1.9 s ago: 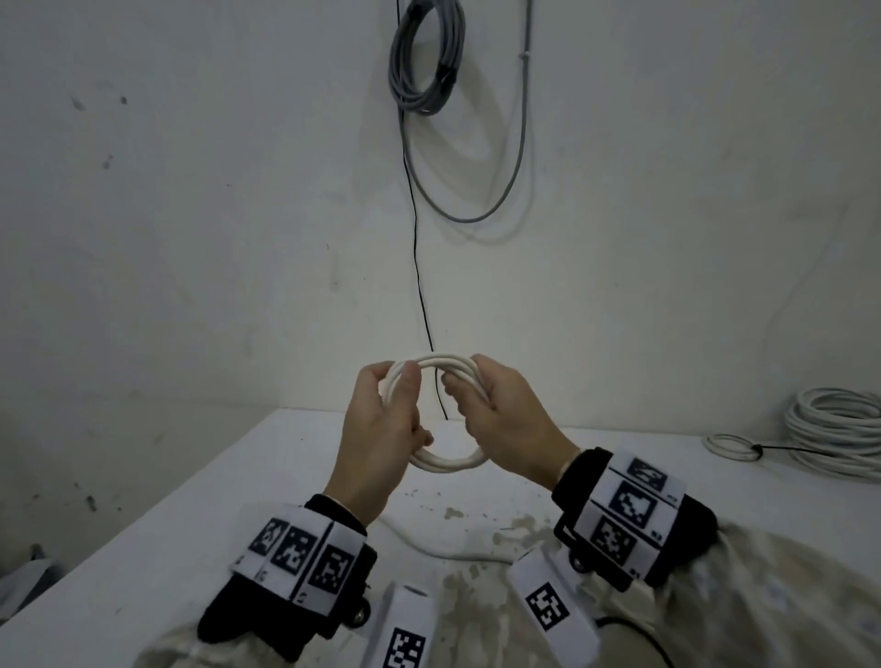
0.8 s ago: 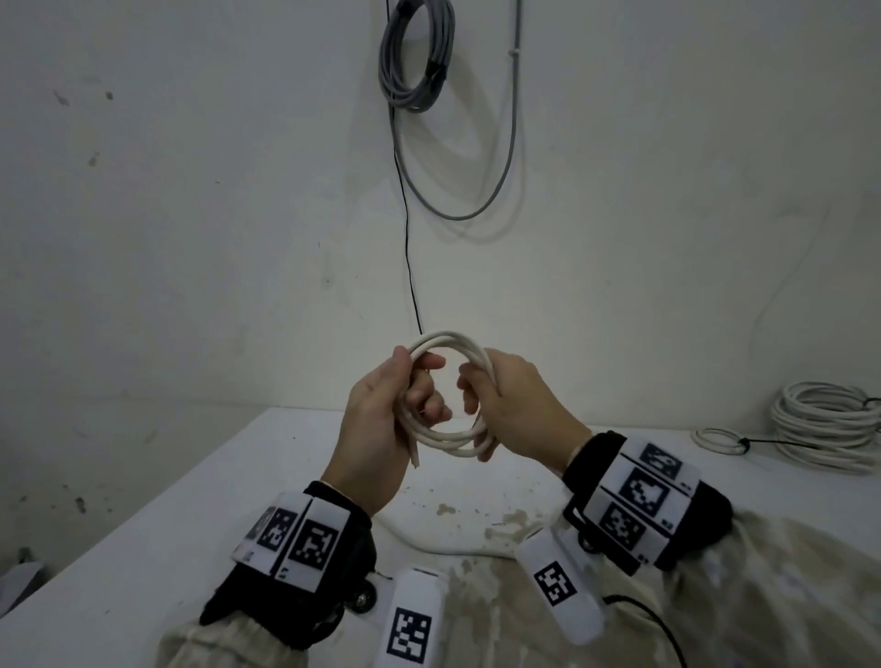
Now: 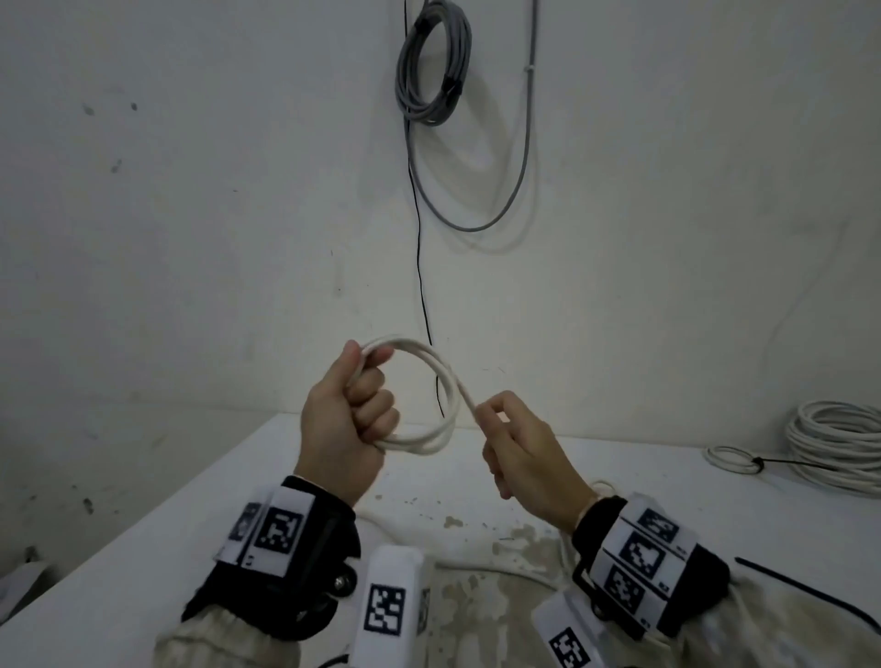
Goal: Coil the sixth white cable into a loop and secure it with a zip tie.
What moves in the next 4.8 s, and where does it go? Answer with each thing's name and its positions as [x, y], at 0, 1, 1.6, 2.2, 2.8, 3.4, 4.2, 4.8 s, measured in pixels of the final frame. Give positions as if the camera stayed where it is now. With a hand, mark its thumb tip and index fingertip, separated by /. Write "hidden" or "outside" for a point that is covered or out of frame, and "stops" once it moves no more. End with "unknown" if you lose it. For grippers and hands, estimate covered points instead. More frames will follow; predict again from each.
white cable being coiled: [410, 395] [376, 372] [455, 434] [498, 448] [517, 402] [431, 395] [401, 232] [325, 233]
left hand: [350, 341]/[381, 355] [457, 372]/[428, 387] [410, 364]/[418, 415] [464, 383]/[469, 424] [467, 379]/[504, 395] [377, 335]/[403, 363] [332, 202]/[372, 200] [247, 219]/[283, 212]
right hand: [476, 406]/[479, 430] [465, 420]/[464, 413] [454, 452]/[465, 447] [550, 379]/[560, 447] [572, 339]/[560, 402] [523, 429]/[508, 427] [539, 509]/[523, 466] [572, 480]/[573, 489]

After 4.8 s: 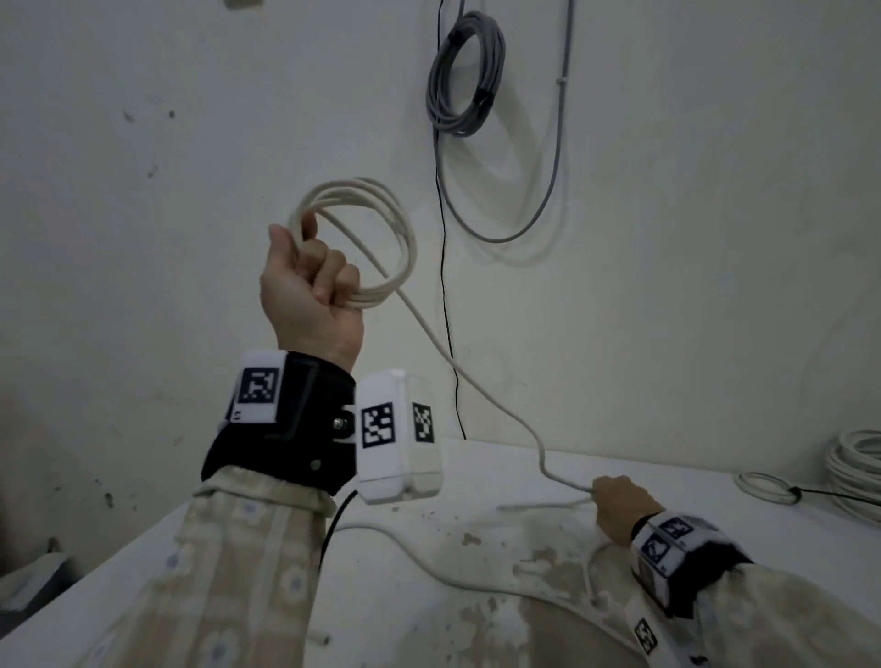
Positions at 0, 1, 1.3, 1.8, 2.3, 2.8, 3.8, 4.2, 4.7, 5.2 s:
white cable being coiled: [355, 242] [460, 379] [463, 438] [493, 464] [481, 443] [377, 370] [475, 442] [442, 409] [417, 379] [348, 389]
left hand: [280, 228]/[317, 221] [413, 324]/[435, 345] [434, 361]/[444, 403] [457, 403]/[475, 442] [431, 363]/[443, 407] [368, 315]/[371, 323] [439, 363]/[439, 411] [413, 340]/[454, 355] [368, 307]/[426, 312] [422, 383]/[424, 372]
right hand: [597, 502]/[598, 511] [509, 413]/[538, 351] [524, 393]/[494, 361] [487, 400]/[489, 418] [507, 391]/[485, 421] [464, 547]/[455, 539] [521, 441]/[509, 394] [498, 463]/[485, 413] [507, 472]/[496, 463] [483, 527]/[440, 499]

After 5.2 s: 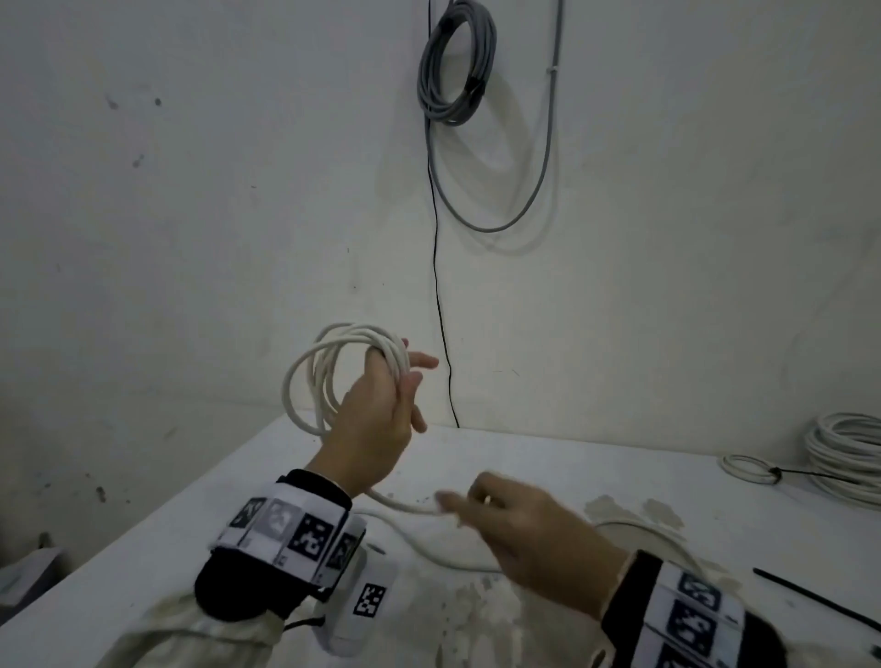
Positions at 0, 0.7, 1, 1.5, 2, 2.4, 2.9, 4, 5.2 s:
white cable being coiled: [344, 375] [500, 471] [543, 474] [582, 483] [614, 491] [613, 485] [621, 473] [623, 480] [603, 470]
left hand: [417, 369]/[418, 358] [501, 393]/[535, 431] unknown
right hand: [477, 506]/[436, 481] [558, 412]/[558, 417] [610, 403]/[528, 439] [611, 459]/[592, 457] [634, 427]/[638, 468] [632, 428]/[627, 462] [641, 428]/[634, 452] [653, 411]/[647, 468] [613, 436]/[612, 460]

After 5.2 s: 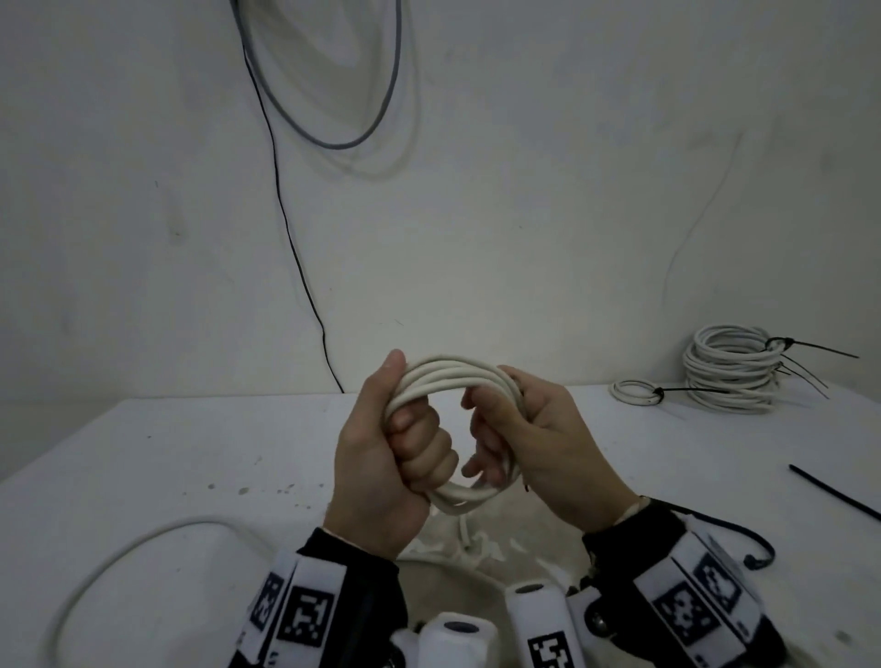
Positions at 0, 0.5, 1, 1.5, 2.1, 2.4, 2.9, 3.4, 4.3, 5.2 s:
white cable being coiled: [454, 431] [493, 427] [508, 471] [474, 436] [469, 460] [416, 403] [442, 410] [457, 414] [490, 447] [481, 452]
left hand: [393, 357]/[393, 435] [428, 371]/[471, 427] [511, 421]/[513, 414] [465, 385]/[478, 367] [459, 398]/[471, 353] [372, 348]/[373, 314] [405, 352]/[408, 318] [423, 355]/[428, 321] [470, 398]/[494, 369] [454, 380]/[469, 346]
right hand: [467, 384]/[470, 415] [540, 318]/[550, 405] [494, 366]/[501, 428] [491, 387]/[492, 403] [452, 414]/[458, 373] [466, 450]/[461, 362] [454, 405]/[503, 396] [469, 402]/[469, 393] [521, 337]/[532, 408] [507, 339]/[507, 431]

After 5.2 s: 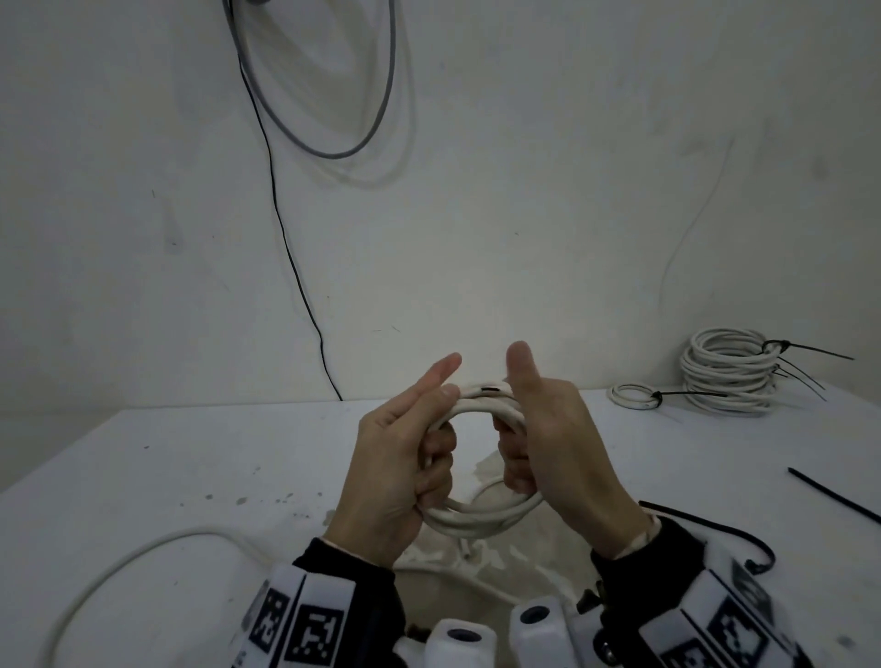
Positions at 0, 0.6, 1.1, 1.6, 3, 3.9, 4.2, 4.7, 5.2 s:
white cable being coiled: [479, 461] [475, 458] [509, 485] [498, 489] [440, 426] [455, 445] [463, 443] [449, 439] [461, 449]
black zip tie: [719, 526] [719, 526] [698, 523] [610, 395] [379, 394] [420, 419] [428, 420] [442, 430] [433, 439]
left hand: [452, 389]/[466, 354] [464, 390]/[478, 387] [497, 400]/[516, 409] [484, 401]/[512, 411] [384, 359]/[413, 356] [411, 370]/[441, 367] [412, 370]/[438, 366] [407, 365]/[426, 361] [420, 371]/[445, 371]
right hand: [503, 348]/[504, 440] [493, 366]/[471, 428] [739, 557]/[723, 552] [663, 401]/[654, 411] [500, 446]/[467, 410] [498, 435]/[490, 451] [484, 426]/[460, 420] [479, 424]/[471, 362] [475, 454]/[450, 424]

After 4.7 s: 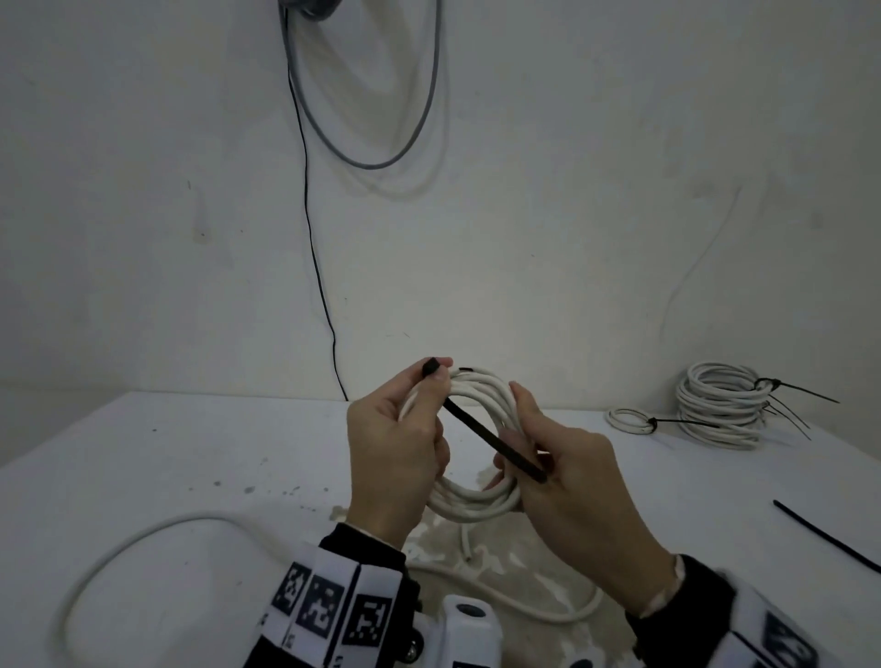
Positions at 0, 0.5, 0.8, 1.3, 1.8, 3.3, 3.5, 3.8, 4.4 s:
white cable being coiled: [471, 443] [481, 454] [505, 465] [502, 476] [507, 477] [494, 485] [495, 477] [508, 479] [494, 490]
black zip tie: [485, 431] [481, 439] [491, 421] [492, 411] [503, 411] [494, 391] [495, 386] [510, 385] [500, 408]
left hand: [437, 371]/[455, 369] [448, 378]/[471, 380] [467, 385]/[491, 386] [468, 388]/[494, 381] [499, 385]/[523, 416] [497, 399]/[512, 420] [493, 397]/[514, 370] [507, 403]/[519, 361] [501, 414]/[514, 434]
right hand: [500, 432]/[496, 374] [504, 457]/[480, 428] [495, 396]/[509, 451] [474, 381]/[494, 437] [488, 365]/[504, 420] [499, 336]/[501, 353] [487, 348]/[482, 336] [489, 353]/[503, 359] [486, 405]/[486, 405]

